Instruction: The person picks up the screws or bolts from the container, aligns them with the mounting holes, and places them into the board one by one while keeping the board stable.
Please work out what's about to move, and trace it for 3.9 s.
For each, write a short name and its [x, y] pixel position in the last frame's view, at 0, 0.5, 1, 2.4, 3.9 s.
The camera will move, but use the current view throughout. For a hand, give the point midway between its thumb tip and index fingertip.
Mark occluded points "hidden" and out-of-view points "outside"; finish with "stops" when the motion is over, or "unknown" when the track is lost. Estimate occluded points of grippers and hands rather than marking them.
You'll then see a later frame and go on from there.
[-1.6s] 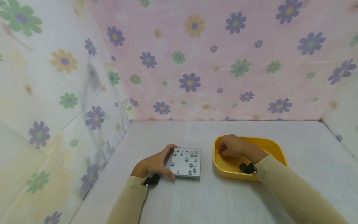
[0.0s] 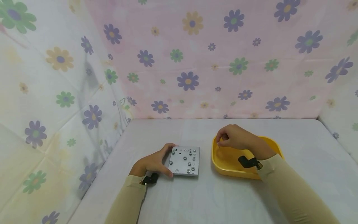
small metal screw: [217, 146] [213, 145] [207, 145] [183, 148] [179, 152]
right hand: [214, 144] [209, 143] [204, 142] [180, 144] [175, 150]

